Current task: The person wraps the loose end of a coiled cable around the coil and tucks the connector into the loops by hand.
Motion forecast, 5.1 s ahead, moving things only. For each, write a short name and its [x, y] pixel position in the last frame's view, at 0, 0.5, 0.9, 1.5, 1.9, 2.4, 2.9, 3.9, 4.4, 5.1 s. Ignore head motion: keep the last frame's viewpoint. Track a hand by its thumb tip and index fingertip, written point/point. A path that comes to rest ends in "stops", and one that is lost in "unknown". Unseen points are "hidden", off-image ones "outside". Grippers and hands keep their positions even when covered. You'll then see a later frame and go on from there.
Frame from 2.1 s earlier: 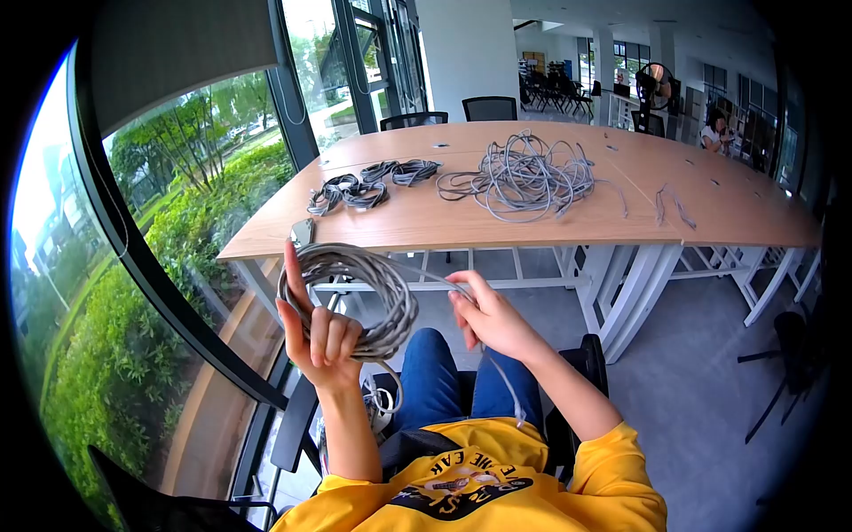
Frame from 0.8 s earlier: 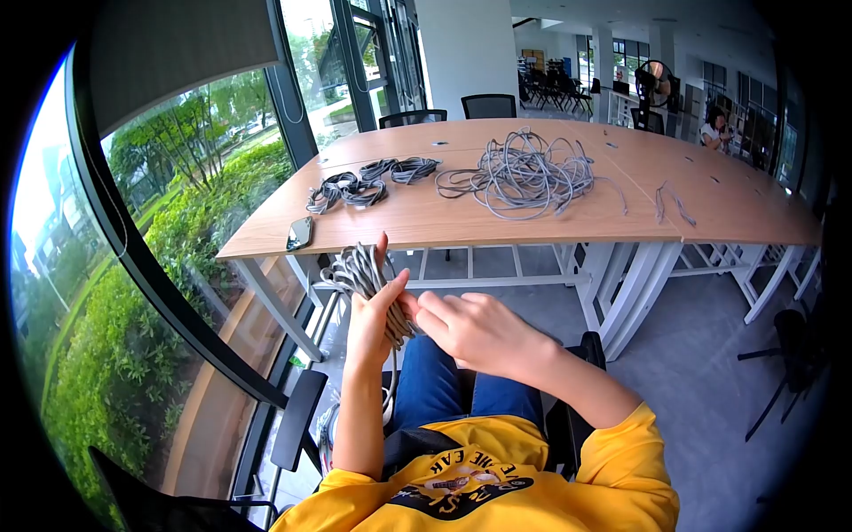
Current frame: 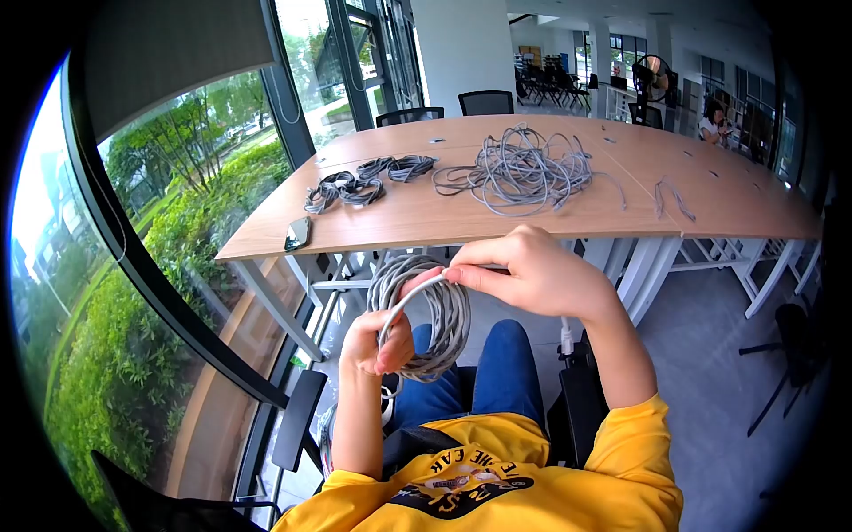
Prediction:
coiled grey network cable: [419, 317] [428, 324] [377, 293] [417, 326] [438, 298] [440, 302] [435, 297] [429, 309] [426, 315] [420, 313]
left hand: [392, 303]/[431, 275] [390, 296]/[428, 302] [346, 284]/[375, 264] [344, 345]/[360, 362] [393, 303]/[394, 312] [398, 311]/[405, 323] [415, 283]/[409, 280] [404, 296]/[401, 278] [384, 278]/[382, 299] [359, 276]/[392, 271]
right hand: [456, 278]/[451, 268] [460, 278]/[463, 273] [490, 319]/[502, 303] [435, 307]/[415, 277] [438, 261]/[437, 260] [441, 265]/[439, 268] [449, 264]/[451, 265] [452, 310]/[461, 332] [468, 315]/[463, 308] [520, 212]/[492, 265]

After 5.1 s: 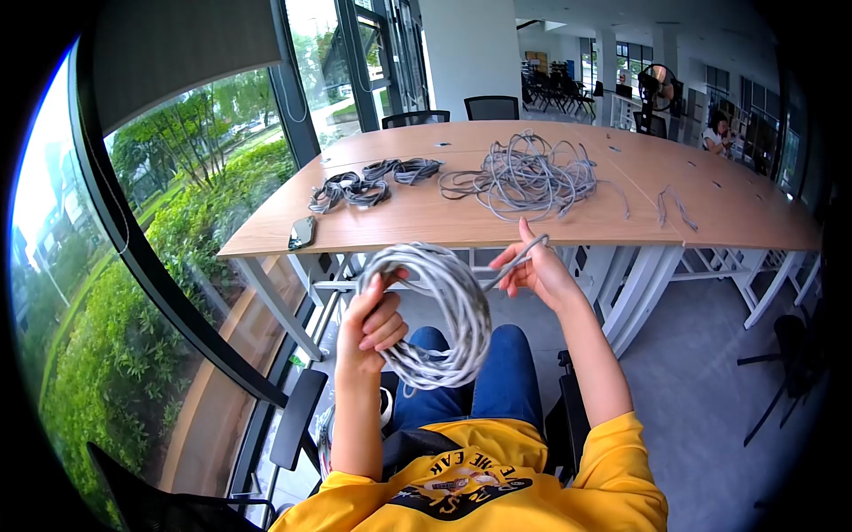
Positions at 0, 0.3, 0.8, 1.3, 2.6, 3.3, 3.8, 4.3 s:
coiled grey network cable: [426, 315] [447, 317] [453, 313] [422, 285] [426, 293] [438, 305] [459, 332] [466, 323]
left hand: [367, 276]/[400, 273] [408, 284]/[432, 282] [420, 281]/[434, 282] [373, 265]/[393, 263] [413, 278]/[411, 281] [420, 294]/[417, 269] [439, 323]/[444, 288] [446, 311]/[444, 286]
right hand: [527, 218]/[498, 269] [498, 236]/[489, 272] [496, 230]/[488, 261] [511, 241]/[508, 236] [441, 301]/[445, 284] [465, 281]/[479, 287] [474, 251]/[470, 282] [472, 239]/[475, 271]

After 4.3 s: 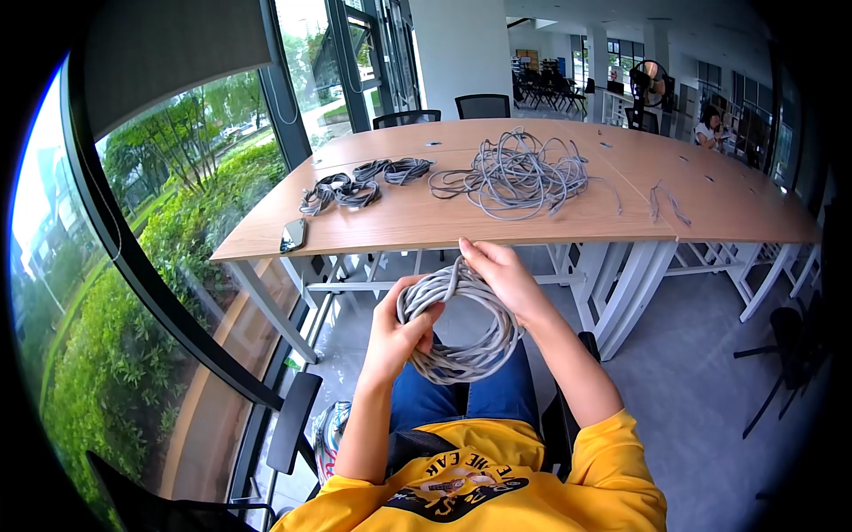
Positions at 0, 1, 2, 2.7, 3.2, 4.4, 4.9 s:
coiled grey network cable: [458, 323] [458, 323] [459, 344] [442, 314] [433, 311] [399, 296] [421, 309]
left hand: [437, 312]/[434, 287] [433, 303]/[419, 279] [443, 320]/[435, 270] [414, 290]/[404, 273] [404, 293]/[401, 265] [359, 291]/[359, 264] [385, 296]/[386, 270]
right hand: [462, 239]/[465, 271] [451, 244]/[460, 276] [439, 270]/[431, 289] [444, 315]/[440, 298] [426, 296]/[427, 297] [468, 304]/[445, 309] [449, 296]/[467, 294]

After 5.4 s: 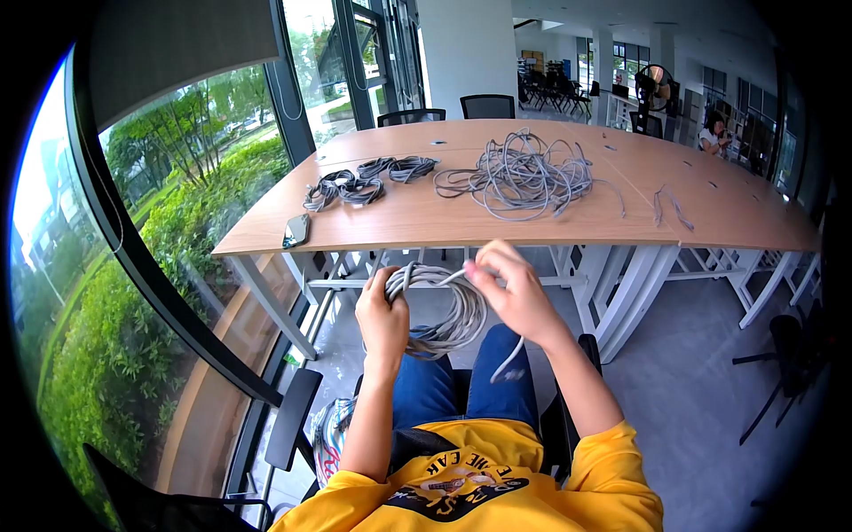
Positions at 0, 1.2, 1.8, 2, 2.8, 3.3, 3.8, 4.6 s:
coiled grey network cable: [437, 311] [467, 321] [462, 332] [454, 347] [439, 338] [447, 322] [431, 303] [450, 316]
left hand: [390, 294]/[394, 270] [460, 326]/[448, 278] [442, 314]/[441, 289] [441, 319]/[446, 294] [410, 306]/[422, 277] [417, 293]/[418, 276] [396, 282]/[395, 281] [424, 306]/[425, 263]
right hand: [468, 267]/[481, 272] [464, 251]/[476, 263] [455, 265]/[476, 279] [459, 279]/[487, 284] [492, 266]/[506, 277] [479, 257]/[482, 287] [497, 260]/[498, 265] [434, 312]/[428, 310]

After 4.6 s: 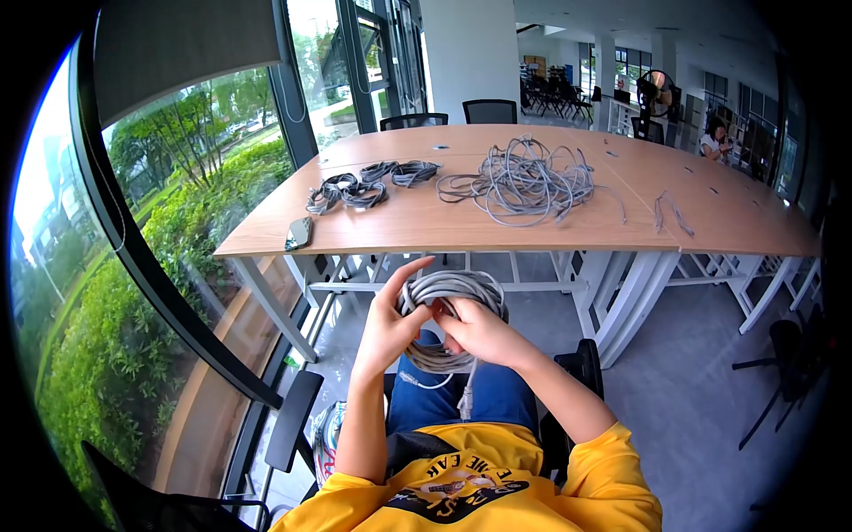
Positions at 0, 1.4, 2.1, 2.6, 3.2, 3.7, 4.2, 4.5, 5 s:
coiled grey network cable: [453, 321] [450, 315] [469, 322] [471, 337] [470, 353] [460, 339] [440, 312] stops
left hand: [427, 310]/[428, 267] [424, 300]/[419, 284] [456, 321]/[441, 283] [451, 323]/[446, 296] [443, 335]/[451, 306] [423, 309]/[426, 285] [410, 291]/[403, 279] [414, 293]/[407, 281] [414, 291]/[409, 269]
right hand: [437, 316]/[431, 314] [478, 252]/[480, 262] [453, 267]/[470, 275] [453, 278]/[468, 282] [459, 292]/[452, 315] [462, 310]/[458, 303] [473, 291]/[476, 286] [447, 316]/[456, 314] [453, 286]/[445, 294]

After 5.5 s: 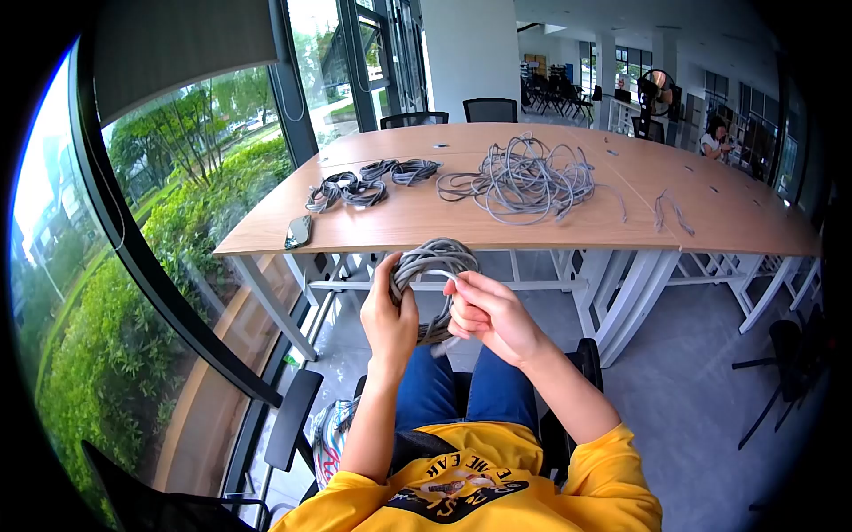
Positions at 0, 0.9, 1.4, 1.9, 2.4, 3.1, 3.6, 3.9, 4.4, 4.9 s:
coiled grey network cable: [434, 290] [457, 314] [465, 334] [460, 345] [473, 350] [448, 314] [443, 314] [448, 312] stops
left hand: [405, 288]/[397, 260] [428, 296]/[419, 281] [453, 309]/[454, 272] [436, 316]/[439, 298] [442, 321]/[459, 278] [411, 294]/[408, 274] [419, 299]/[411, 283] [429, 300]/[420, 282] [431, 299]/[426, 275] [419, 293]/[411, 264]
right hand: [461, 283]/[447, 295] [474, 249]/[487, 258] [445, 285]/[465, 277] [452, 286]/[480, 283] [455, 291]/[441, 299] [461, 326]/[457, 307] [454, 320]/[447, 307] [442, 321]/[437, 310] [437, 302]/[435, 296] [436, 321]/[432, 300]

